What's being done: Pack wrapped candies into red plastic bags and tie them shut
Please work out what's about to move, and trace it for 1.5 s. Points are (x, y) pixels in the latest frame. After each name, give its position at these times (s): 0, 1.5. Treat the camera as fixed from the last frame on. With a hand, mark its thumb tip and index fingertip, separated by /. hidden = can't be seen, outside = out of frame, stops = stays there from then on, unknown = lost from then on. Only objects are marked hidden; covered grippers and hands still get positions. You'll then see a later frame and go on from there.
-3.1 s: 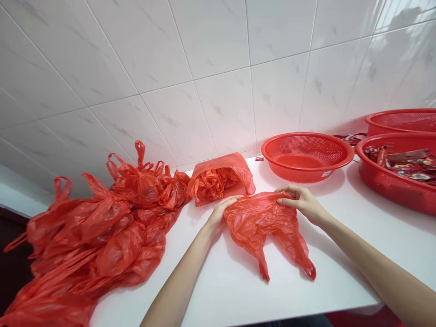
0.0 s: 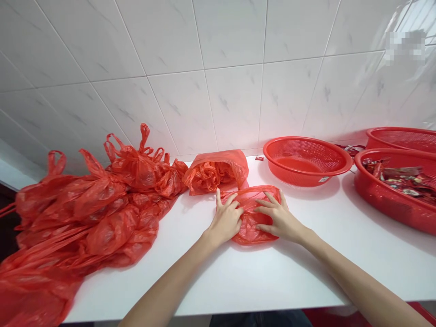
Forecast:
left hand: (237, 217)/(246, 222) (241, 231)/(240, 206)
right hand: (258, 226)/(253, 215) (269, 231)/(269, 211)

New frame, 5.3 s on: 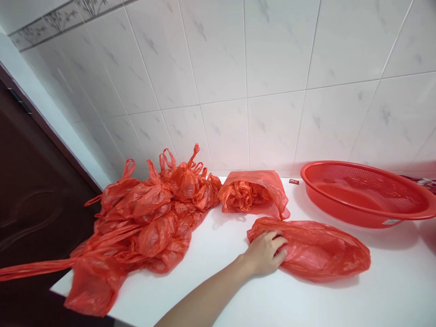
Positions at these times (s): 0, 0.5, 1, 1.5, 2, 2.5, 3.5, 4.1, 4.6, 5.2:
red plastic bag: (310, 248) (312, 250) (311, 246) (306, 253) (303, 252) (301, 250) (305, 236) stops
handful of wrapped candies: hidden hidden hidden (297, 232) (289, 235) (291, 242) (299, 236) stops
small red and gold wrapped candy: hidden hidden hidden hidden hidden hidden (278, 230) (292, 241) stops
left hand: (286, 251)/(289, 242) (286, 251)/(289, 243) (283, 249)/(285, 230) (275, 242)/(274, 215) (275, 244)/(279, 218) (278, 245)/(281, 224) (278, 234)/(279, 220) (293, 244)/(287, 229) (297, 244)/(293, 237) (296, 242)/(292, 238)

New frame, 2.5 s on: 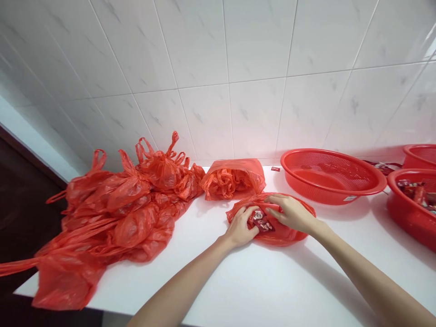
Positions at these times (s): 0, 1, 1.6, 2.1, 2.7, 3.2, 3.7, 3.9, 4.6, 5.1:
red plastic bag: (272, 227) (274, 214) stops
handful of wrapped candies: (261, 221) (268, 214) stops
small red and gold wrapped candy: hidden (256, 213) (267, 221) (269, 222) (269, 220) (269, 220) (268, 219) (266, 220) (269, 218) (272, 210)
left hand: (256, 227)/(259, 208) (256, 216)/(257, 204) (268, 223)/(264, 211) (271, 223)/(269, 218) (270, 221)/(267, 219) (270, 222)/(269, 219) (267, 218)/(267, 220) (265, 215)/(265, 220) (269, 219)/(270, 219) (263, 220)/(262, 210)
right hand: (267, 208)/(263, 207) (278, 217)/(273, 214) (270, 218)/(271, 222) (272, 216)/(272, 223) (273, 217)/(272, 222) (271, 219)/(272, 224) (272, 218)/(272, 222) (272, 217)/(272, 222) (274, 215)/(275, 219) (277, 211)/(276, 210)

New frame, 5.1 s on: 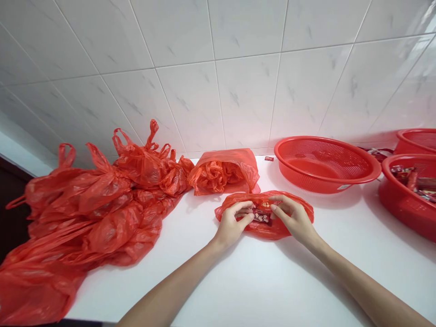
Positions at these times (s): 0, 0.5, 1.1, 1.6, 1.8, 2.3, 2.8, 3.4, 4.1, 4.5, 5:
red plastic bag: (266, 214) (266, 214) (268, 214) (269, 216) (270, 219) (278, 228) (290, 219) (315, 234) (296, 216) (300, 217) (310, 229)
handful of wrapped candies: (259, 215) (259, 215) (259, 215) (259, 215) (267, 215) (267, 227) (261, 216) hidden hidden hidden hidden
left hand: (255, 215)/(254, 204) (248, 215)/(252, 201) (237, 205)/(247, 199) (221, 198)/(224, 189) (224, 192)/(225, 176) (288, 207)/(287, 214) (282, 183)/(275, 170) (300, 179)/(308, 156) (235, 187)/(223, 154) (253, 174)/(247, 171) (243, 157)/(236, 159)
right hand: (270, 205)/(268, 204) (276, 207)/(271, 206) (289, 200)/(283, 190) (304, 199)/(301, 193) (307, 195)/(300, 189) (297, 198)/(290, 190) (299, 192)/(293, 184) (291, 206)/(282, 192) (320, 180)/(306, 182) (325, 181)/(315, 183) (324, 185)/(312, 185)

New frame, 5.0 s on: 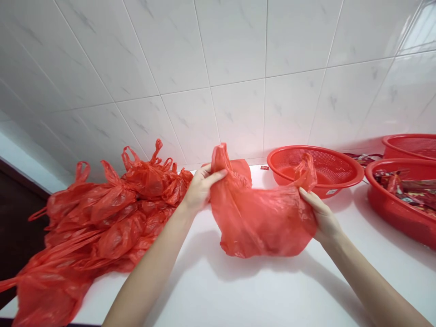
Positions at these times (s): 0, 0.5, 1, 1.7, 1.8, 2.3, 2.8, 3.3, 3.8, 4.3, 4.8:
red plastic bag: (264, 220) (265, 213) (266, 210) (270, 208) (270, 210) (273, 215) (253, 210) (238, 205) stops
left hand: (227, 169)/(224, 170) (229, 208)/(229, 188) (239, 222)/(239, 214) (230, 170)/(233, 171) (226, 166)/(232, 169) (229, 160)/(235, 163) (226, 161)/(234, 160) (225, 163)/(232, 163) (208, 156)/(212, 157) (203, 156)/(210, 157) (204, 159)/(211, 154)
right hand: (298, 189)/(291, 190) (298, 186)/(293, 187) (303, 183)/(299, 181) (305, 182)/(298, 182) (307, 181)/(296, 181) (319, 182)/(311, 186) (273, 167)/(265, 177) (244, 175)/(252, 190) (252, 174)/(246, 190) (254, 166)/(255, 181) (254, 167)/(254, 182)

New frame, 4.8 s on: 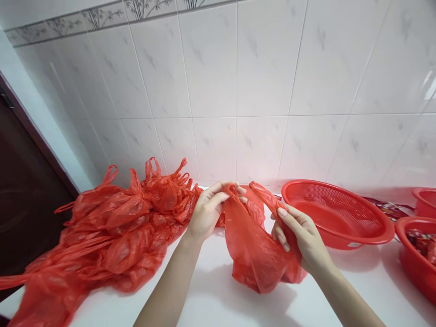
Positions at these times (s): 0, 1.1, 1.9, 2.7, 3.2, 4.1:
red plastic bag: (260, 252) (272, 248) (266, 267) (265, 272) (248, 262) (253, 260)
left hand: (232, 192)/(239, 187) (233, 188)/(236, 182) (258, 216)/(269, 216) (270, 230)/(257, 243) (261, 213)/(259, 226) (260, 219)/(247, 232)
right hand: (279, 208)/(276, 223) (293, 200)/(287, 210) (266, 220)/(272, 236) (270, 231)/(265, 230) (264, 228)/(260, 227) (273, 235)/(270, 241)

